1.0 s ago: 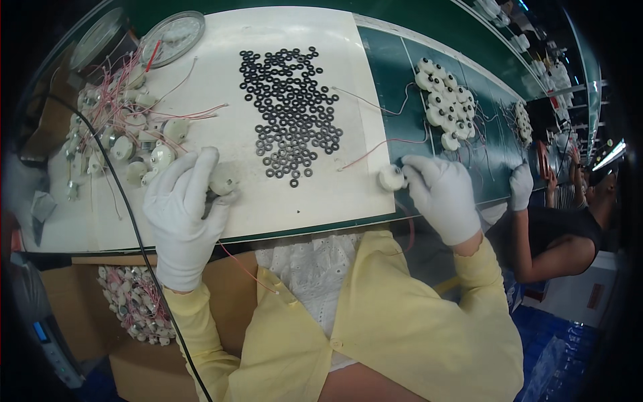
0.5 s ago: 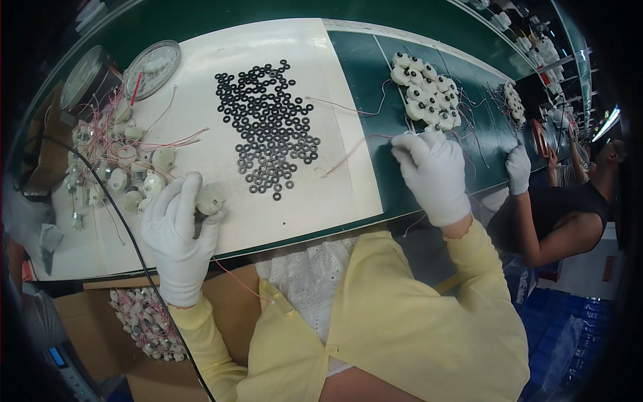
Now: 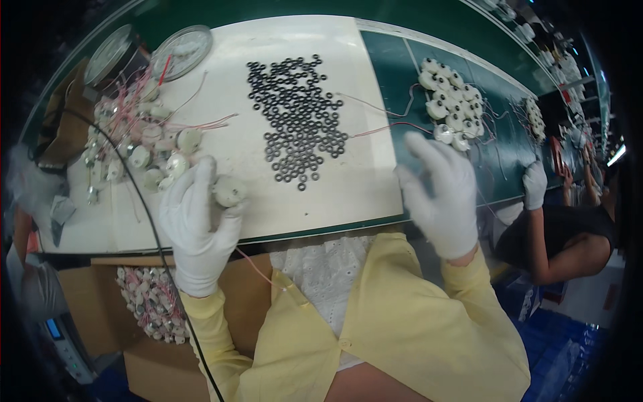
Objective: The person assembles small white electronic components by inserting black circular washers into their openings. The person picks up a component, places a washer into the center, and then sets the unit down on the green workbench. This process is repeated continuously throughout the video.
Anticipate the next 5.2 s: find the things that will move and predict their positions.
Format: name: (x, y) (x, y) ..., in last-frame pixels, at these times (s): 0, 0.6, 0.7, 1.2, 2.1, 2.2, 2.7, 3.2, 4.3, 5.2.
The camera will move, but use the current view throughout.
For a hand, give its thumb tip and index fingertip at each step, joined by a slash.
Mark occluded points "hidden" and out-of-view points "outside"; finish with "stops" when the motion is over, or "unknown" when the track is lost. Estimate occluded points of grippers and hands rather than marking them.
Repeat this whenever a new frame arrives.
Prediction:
white geared motor with wires: (228, 191) (249, 222) (248, 225) (298, 179) (371, 176) (372, 174) (362, 167) (358, 167) (360, 195) (403, 181)
white geared motor with wires: (153, 178) (153, 178) (153, 178) (153, 178) (185, 195) (192, 198) (225, 201) stops
left hand: (237, 199)/(209, 154) (278, 233)/(214, 158) (273, 243)/(206, 152) (357, 235)/(313, 182) (191, 185)/(173, 167) (205, 189)/(184, 168) (233, 194)/(216, 179) (234, 193)/(216, 180) (232, 193)/(215, 179) (229, 191)/(214, 177)
right hand: (398, 176)/(405, 138) (261, 253)/(230, 201) (259, 256)/(230, 197) (312, 135)/(259, 159) (370, 185)/(364, 156) (371, 189)/(365, 161) (366, 178)/(357, 156) (356, 162)/(354, 152) (348, 196)/(369, 188) (393, 168)/(395, 168)

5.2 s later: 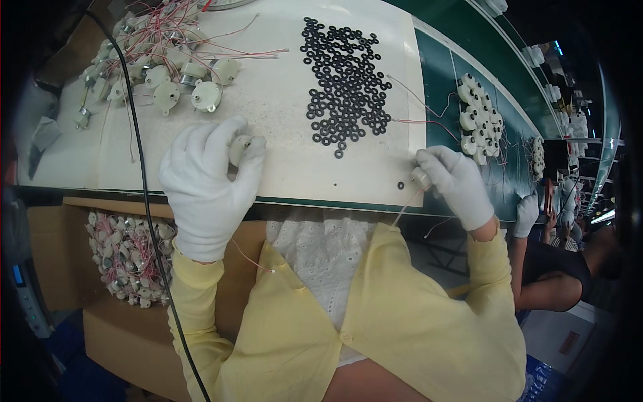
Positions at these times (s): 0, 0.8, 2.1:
white geared motor with wires: (422, 177) (415, 187) (435, 180)
black ring washer: (401, 185) (401, 185) (440, 175)
right hand: (417, 161)/(415, 163) (416, 179)/(412, 176) (446, 169)/(447, 156)

